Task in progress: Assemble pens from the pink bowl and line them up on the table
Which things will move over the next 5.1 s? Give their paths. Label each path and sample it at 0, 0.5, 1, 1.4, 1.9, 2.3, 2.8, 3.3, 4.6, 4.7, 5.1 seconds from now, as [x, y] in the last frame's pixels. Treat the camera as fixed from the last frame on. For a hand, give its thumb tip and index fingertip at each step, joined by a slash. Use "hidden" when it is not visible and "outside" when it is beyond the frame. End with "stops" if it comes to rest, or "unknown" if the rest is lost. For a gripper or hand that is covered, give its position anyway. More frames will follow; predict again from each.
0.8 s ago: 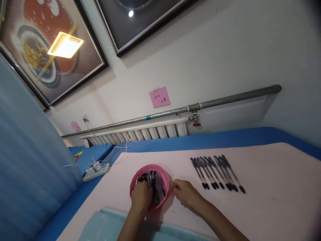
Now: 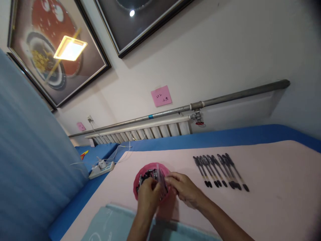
clear pen barrel: [159, 175] [180, 179] [179, 181] [178, 182] [178, 182] [179, 184] [177, 184] [157, 194] [156, 200] [156, 201] [160, 178]
black ink refill: hidden hidden hidden hidden hidden hidden [146, 174] [132, 172] [134, 183] [134, 183] [157, 172]
left hand: [157, 181]/[159, 185] [141, 190]/[145, 191] [148, 183]/[149, 185] [149, 181]/[149, 181] [151, 182]/[151, 182] unknown
right hand: [168, 178]/[167, 183] [176, 173]/[179, 179] [176, 177]/[179, 182] [174, 176]/[178, 183] [175, 178]/[178, 183] [173, 175]/[176, 183] [173, 178]/[177, 184] [160, 200]/[163, 203] [159, 206]/[159, 211] [158, 206]/[159, 212] [160, 186]/[164, 192]

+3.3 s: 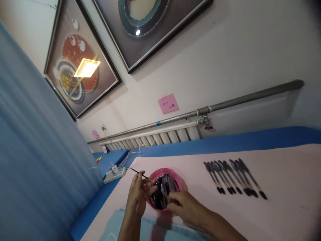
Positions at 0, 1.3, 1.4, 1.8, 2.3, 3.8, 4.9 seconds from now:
clear pen barrel: [167, 197] [166, 204] [166, 205] [169, 182] [183, 186] [159, 212] [166, 207]
black ink refill: [142, 175] [145, 186] [145, 186] [166, 176] [183, 182] [157, 208] hidden
black rubber pen grip: hidden hidden hidden hidden hidden [147, 194] [158, 204]
left hand: [143, 172]/[144, 172] [147, 183]/[148, 185] [147, 184]/[148, 184] [145, 186]/[148, 184] [150, 198]/[152, 195] [147, 191]/[146, 188] [156, 198]/[157, 197]
right hand: [171, 204]/[173, 207] [170, 210]/[170, 215] [168, 210]/[170, 216] [170, 190]/[173, 196] [180, 182]/[183, 189] [163, 222]/[169, 222] [167, 203]/[171, 209]

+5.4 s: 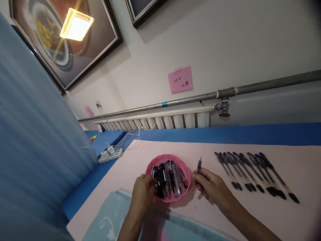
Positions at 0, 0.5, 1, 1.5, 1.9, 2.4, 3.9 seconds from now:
clear pen barrel: [197, 176] [200, 176] [200, 178] [201, 171] [203, 168] [207, 163] [200, 169]
black rubber pen grip: [200, 165] [203, 165] [203, 166] [204, 160] [214, 158] [226, 159] [214, 165]
black pen end plug: hidden hidden hidden hidden [177, 167] [188, 166] [183, 173]
left hand: [153, 185]/[159, 183] [161, 190]/[165, 189] [161, 194]/[165, 196] [157, 188]/[159, 190] [178, 167]/[174, 164] [188, 165]/[183, 165] [184, 167]/[187, 184]
right hand: [193, 173]/[193, 178] [195, 172]/[195, 178] [194, 173]/[195, 179] [196, 168]/[196, 173] [199, 163]/[198, 167] [208, 157]/[206, 161] [196, 163]/[197, 170]

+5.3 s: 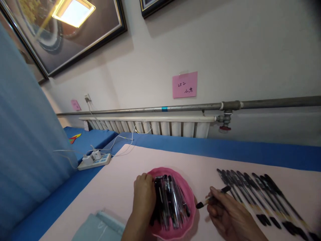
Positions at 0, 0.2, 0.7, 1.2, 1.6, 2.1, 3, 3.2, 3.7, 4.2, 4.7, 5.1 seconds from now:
clear pen barrel: [213, 197] [213, 197] [212, 199] [211, 199] [210, 200] [211, 202] [189, 222] [191, 222] [194, 220] [191, 221] stops
black rubber pen grip: [225, 190] [226, 189] [226, 189] [225, 189] [223, 189] [224, 190] [183, 208] [184, 208] [187, 204] [185, 206] stops
black pen end plug: [200, 206] [200, 205] [198, 209] [197, 210] [196, 211] [196, 213] hidden hidden hidden hidden hidden hidden
silver pen tip cone: hidden hidden hidden hidden hidden hidden [177, 189] [175, 188] [182, 193] stops
left hand: [156, 180]/[161, 183] [153, 180]/[157, 183] [154, 181]/[157, 182] [152, 183]/[156, 184] [151, 183]/[154, 184] [152, 181]/[154, 184] [176, 186]/[176, 184] [176, 186]/[174, 184] [184, 191]/[183, 190] [185, 190]/[184, 194] [185, 189]/[183, 195] [187, 192]/[185, 196]
right hand: [207, 186]/[210, 195] [208, 186]/[211, 197] [207, 186]/[209, 199] [208, 187]/[208, 200] [207, 187]/[207, 200] [206, 188]/[207, 201] [183, 225]/[199, 240] [182, 223]/[201, 239] [185, 219]/[194, 233] [181, 217]/[192, 235] [183, 219]/[193, 237] [183, 217]/[194, 234]

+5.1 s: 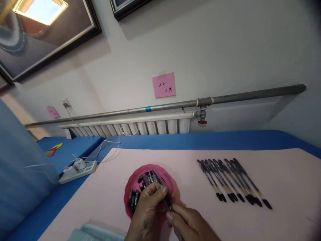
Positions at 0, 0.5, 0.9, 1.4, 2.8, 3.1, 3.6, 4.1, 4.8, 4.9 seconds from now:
clear pen barrel: [174, 214] [175, 212] [175, 213] [176, 207] [180, 197] [181, 204] [203, 184] [204, 181] [209, 177] [209, 177]
black rubber pen grip: [168, 201] [169, 198] [169, 199] [171, 194] [170, 194] hidden hidden hidden hidden hidden
silver pen tip cone: [164, 189] [165, 188] [164, 188] [168, 184] [163, 192] hidden hidden hidden hidden hidden
pen cap with black clip: hidden hidden hidden hidden [157, 191] [166, 199] [188, 170] [195, 168] [202, 164] [202, 164]
left hand: [168, 186]/[166, 190] [166, 184]/[169, 187] [168, 186]/[168, 191] [156, 179]/[160, 182] [155, 190]/[160, 186] [164, 197]/[163, 191] [162, 189]/[159, 179] [164, 190]/[163, 183] [142, 177]/[141, 176] [136, 175]/[136, 175]
right hand: [165, 210]/[175, 224] [166, 209]/[173, 223] [167, 208]/[175, 223] [169, 201]/[177, 216] [178, 200]/[170, 195] [180, 205]/[169, 198] [203, 184]/[192, 176] [217, 195]/[203, 192] [202, 190]/[197, 195] [198, 193]/[194, 199]

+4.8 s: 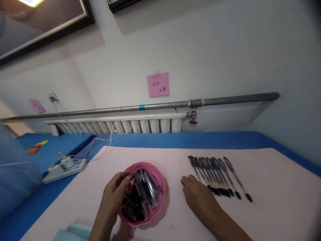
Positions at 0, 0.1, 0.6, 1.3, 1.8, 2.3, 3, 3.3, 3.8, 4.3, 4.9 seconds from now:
black ink refill: hidden hidden hidden hidden [124, 179] [127, 177] [84, 226] [80, 238] outside outside outside
left hand: [132, 175]/[131, 174] [126, 173]/[126, 173] [127, 181]/[131, 179] [135, 193]/[135, 191] [126, 180]/[128, 179] [129, 175]/[127, 168] [81, 227]/[82, 218] [78, 239]/[78, 229] outside/[73, 238] outside/[76, 235] outside/[84, 230]
right hand: [189, 186]/[184, 190] [185, 188]/[181, 194] [181, 187]/[180, 194] [182, 188]/[182, 194] [160, 191]/[154, 190] [153, 184]/[150, 187] outside outside outside outside outside

